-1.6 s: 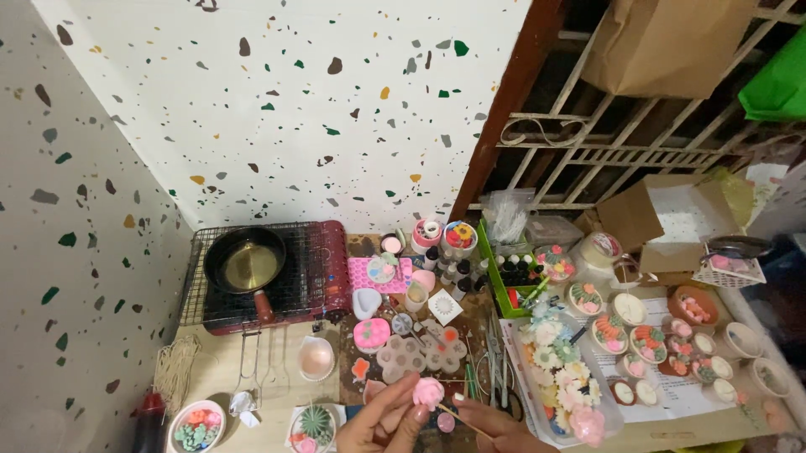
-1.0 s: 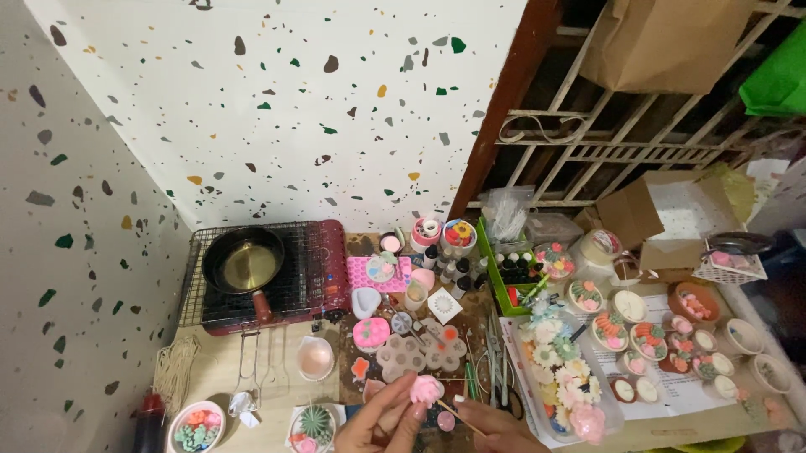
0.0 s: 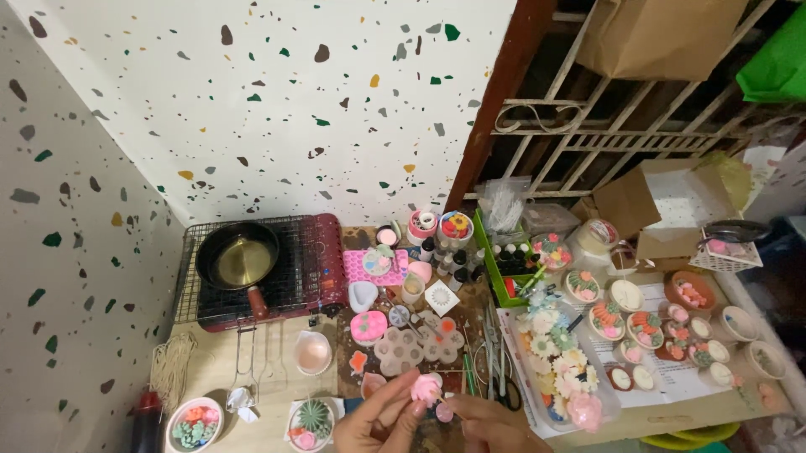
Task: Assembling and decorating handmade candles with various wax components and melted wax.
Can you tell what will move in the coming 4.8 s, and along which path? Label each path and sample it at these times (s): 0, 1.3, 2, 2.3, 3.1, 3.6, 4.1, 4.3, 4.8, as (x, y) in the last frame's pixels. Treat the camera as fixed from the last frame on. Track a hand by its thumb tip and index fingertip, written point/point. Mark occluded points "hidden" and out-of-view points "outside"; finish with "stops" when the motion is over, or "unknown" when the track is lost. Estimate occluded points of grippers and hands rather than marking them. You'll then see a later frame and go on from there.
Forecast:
pink wax flower: (426, 388) (419, 392) outside outside outside stops
thin wooden skewer: hidden (487, 439) outside outside (304, 452) stops
left hand: (419, 404)/(409, 374) (421, 416)/(410, 369) outside/(347, 443) outside/(321, 450) outside outside stops
right hand: (471, 436)/(478, 420) (450, 415)/(452, 395) outside outside outside outside stops

